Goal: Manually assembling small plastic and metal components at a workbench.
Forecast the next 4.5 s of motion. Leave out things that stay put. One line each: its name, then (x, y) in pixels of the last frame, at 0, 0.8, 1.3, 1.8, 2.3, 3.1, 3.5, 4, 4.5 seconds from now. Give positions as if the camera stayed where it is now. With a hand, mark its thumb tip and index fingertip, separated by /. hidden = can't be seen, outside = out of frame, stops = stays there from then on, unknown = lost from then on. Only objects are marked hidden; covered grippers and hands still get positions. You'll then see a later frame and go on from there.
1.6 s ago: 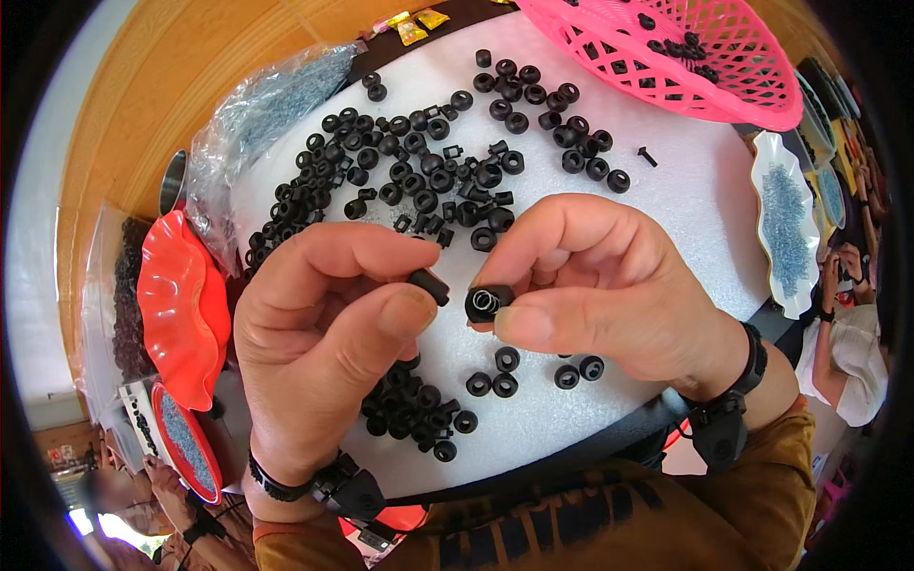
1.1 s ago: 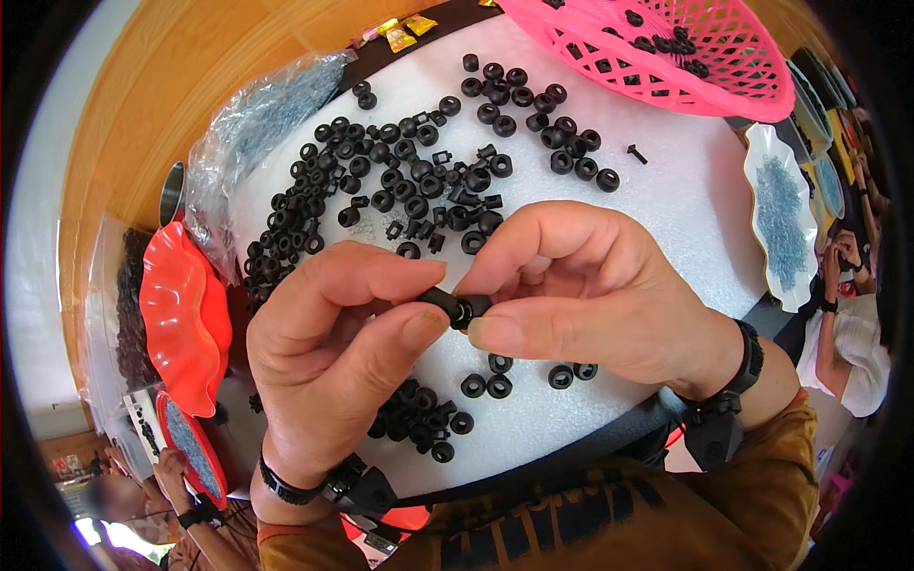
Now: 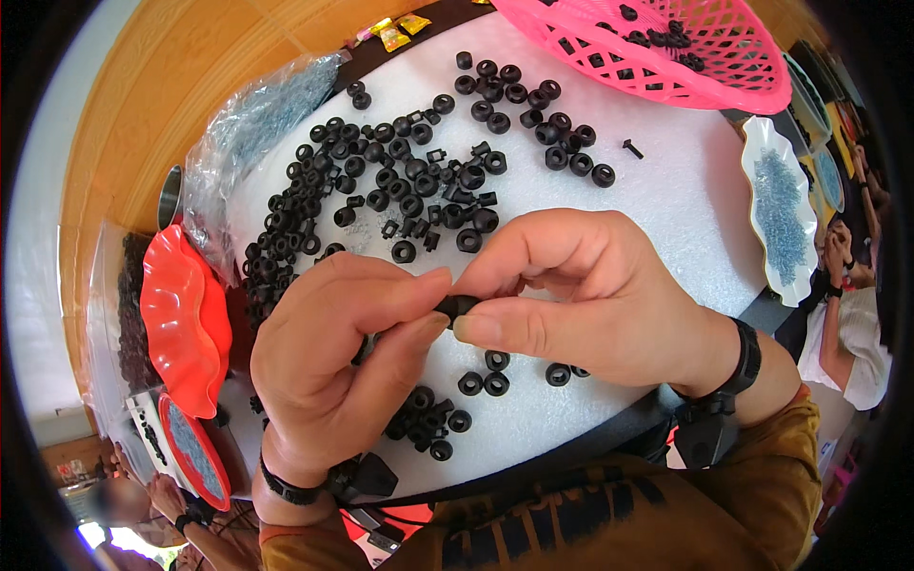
round black cord-lock housing: (461, 308) (460, 316) (461, 309) (468, 324) (472, 310) (459, 323) (457, 321) (456, 329) (462, 338)
left hand: (429, 319)/(436, 276) (407, 312)/(426, 272) (418, 317)/(425, 277) (402, 336)/(420, 290) (417, 316)/(431, 281) (413, 321)/(418, 281) (419, 323)/(416, 286) (437, 340)/(425, 283) (444, 335)/(441, 300)
right hand: (481, 331)/(464, 304) (485, 312)/(462, 303) (483, 317)/(463, 304) (490, 341)/(476, 312) (492, 336)/(484, 300) (488, 310)/(450, 297) (482, 316)/(449, 305) (485, 317)/(454, 310) (492, 316)/(464, 331)

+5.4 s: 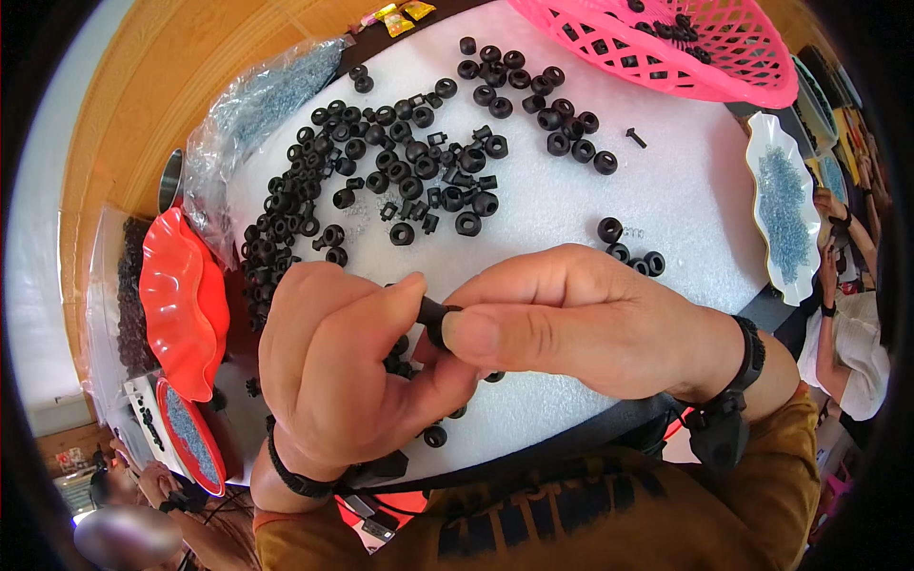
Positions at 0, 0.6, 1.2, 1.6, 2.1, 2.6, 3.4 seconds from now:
round black cord-lock housing: (444, 328) (445, 326) (450, 342) (451, 343) (448, 365) (449, 357) (441, 325)
small black plastic plunger: (430, 311) (428, 318) (427, 341) (429, 342) (434, 363) (430, 358) (430, 314)
left hand: (453, 315)/(415, 286) (463, 321)/(415, 286) (481, 344)/(412, 289) (475, 359)/(409, 295) (473, 383)/(418, 317) (464, 363)/(414, 316) (451, 313)/(409, 276)
right hand: (478, 331)/(424, 360) (464, 342)/(419, 338) (464, 391)/(441, 336) (466, 382)/(454, 330) (470, 398)/(460, 347) (466, 396)/(456, 353) (471, 336)/(428, 350)

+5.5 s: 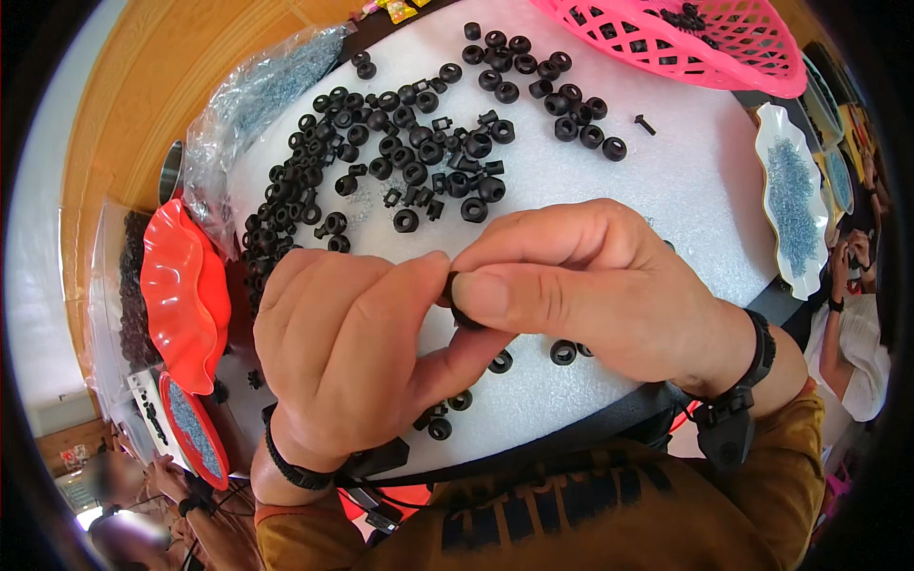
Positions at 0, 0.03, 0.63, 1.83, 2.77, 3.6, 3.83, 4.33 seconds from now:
round black cord-lock housing: (461, 305) (461, 306) (456, 336) (461, 349) (454, 343) hidden hidden hidden
small black plastic plunger: (448, 287) (448, 287) (441, 313) (442, 328) hidden hidden hidden hidden
left hand: (448, 296)/(429, 268) (448, 295)/(427, 269) (450, 335)/(406, 316) (476, 331)/(401, 347) (480, 340)/(395, 347) (397, 341)/(356, 362) (365, 318)/(339, 352) (344, 286)/(336, 295)
right hand: (486, 295)/(443, 300) (487, 294)/(445, 299) (470, 317)/(446, 341) (468, 309)/(479, 378) (472, 297)/(458, 364) outside outside (615, 68)/(538, 87)

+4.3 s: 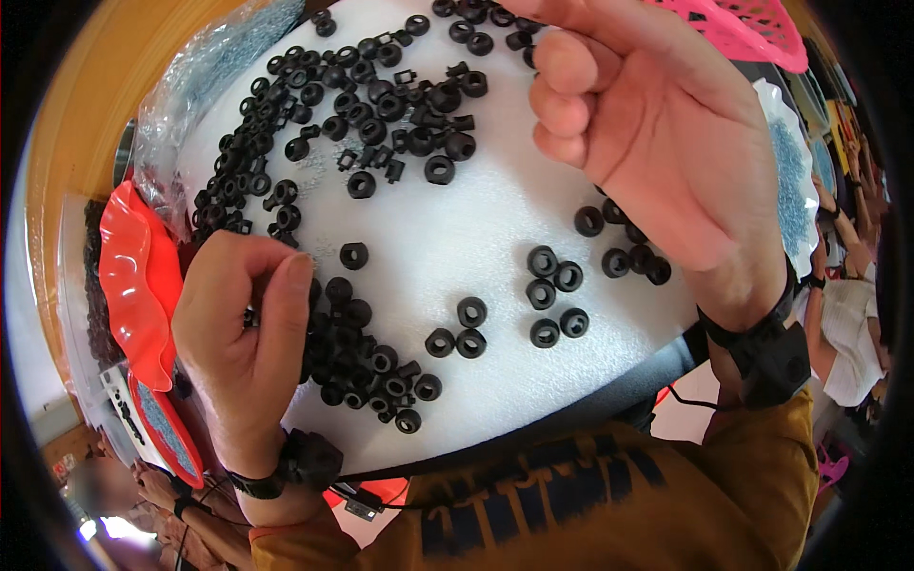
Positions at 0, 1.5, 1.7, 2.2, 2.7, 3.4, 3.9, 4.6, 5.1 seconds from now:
round black cord-lock housing: (361, 184) (433, 241) (470, 167) (518, 105) (497, 130) (468, 191) (458, 235) (512, 87) (472, 168)
small metal coil spring: hidden hidden hidden hidden hidden (361, 176) (433, 246) (506, 59) (460, 146)
left hand: (289, 261)/(280, 273) (389, 279)/(403, 226) (234, 166)/(245, 152) (312, 198)/(305, 182) (356, 205)/(349, 194) (339, 201)/(331, 176) (361, 270)/(381, 233) (276, 170)/(285, 134) (380, 198)/(385, 174)
right hand: outside/(517, 10) (478, 303)/(389, 218) (489, 202)/(433, 140) (526, 102)/(490, 94) (508, 131)/(474, 113) (486, 228)/(439, 159) (467, 287)/(421, 214) (550, 90)/(476, 57) (496, 188)/(440, 119)

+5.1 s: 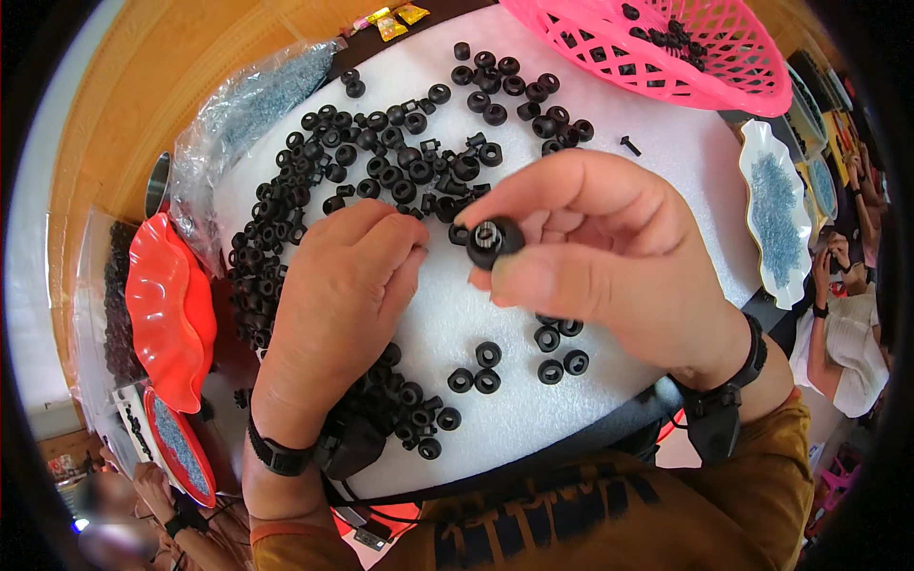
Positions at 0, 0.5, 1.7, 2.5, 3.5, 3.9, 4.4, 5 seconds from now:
round black cord-lock housing: (494, 243) (496, 244) (462, 299) (465, 295) (465, 316) (473, 315) (472, 307) (467, 319)
small metal coil spring: (488, 236) (492, 237) (451, 298) hidden hidden hidden hidden hidden
small black plastic plunger: (414, 233) (402, 236) (421, 293) (431, 283) (441, 306) (451, 296) stops
left hand: (413, 256)/(418, 236) (400, 256)/(409, 210) (408, 314)/(400, 262) (416, 304)/(398, 265) (417, 320)/(417, 290) (446, 337)/(441, 270) (449, 317)/(440, 268) (451, 330)/(439, 271)
right hand: (514, 270)/(472, 210) (522, 282)/(482, 214) (486, 340)/(447, 286) (484, 335)/(455, 294) (484, 354)/(461, 312) (495, 342)/(469, 307) (502, 319)/(476, 284) (508, 300)/(471, 292)

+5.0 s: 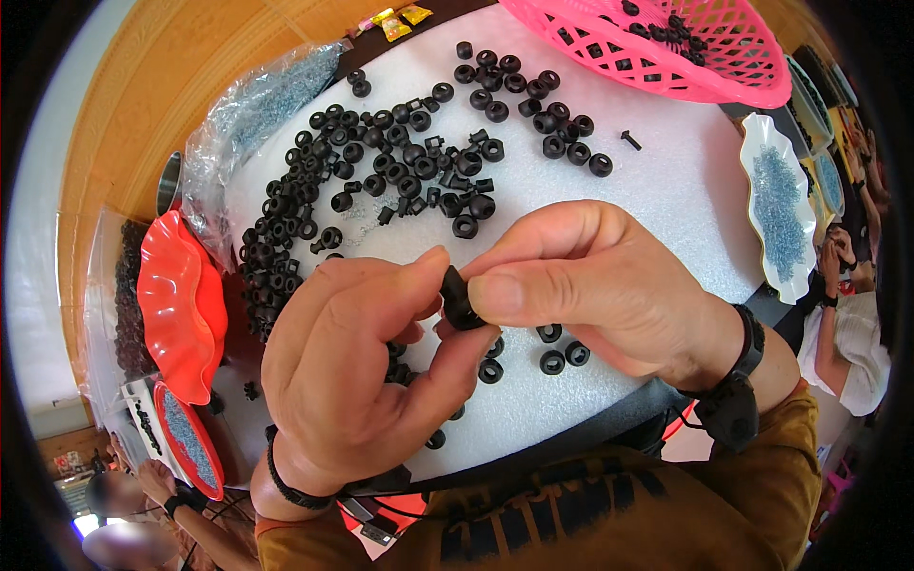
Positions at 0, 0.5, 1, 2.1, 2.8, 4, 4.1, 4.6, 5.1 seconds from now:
round black cord-lock housing: (464, 307) (463, 309) (467, 307) (458, 334) (460, 329) (465, 340) stops
small black plastic plunger: (451, 283) (450, 292) hidden (438, 311) (444, 310) hidden hidden (435, 328) hidden
left hand: (451, 319)/(437, 261) (452, 316)/(431, 270) (462, 329)/(451, 286) (473, 322)/(411, 315) (484, 323)/(408, 341) (434, 310)/(437, 346) (434, 312)/(437, 345) (398, 293)/(423, 325) (432, 307)/(426, 339)
right hand: (501, 288)/(467, 281) (500, 290)/(468, 278) (488, 324)/(463, 302) (484, 295)/(449, 307) (489, 292)/(449, 355) (476, 288)/(446, 361) (475, 289)/(454, 366) (478, 288)/(469, 365) (478, 297)/(466, 364)

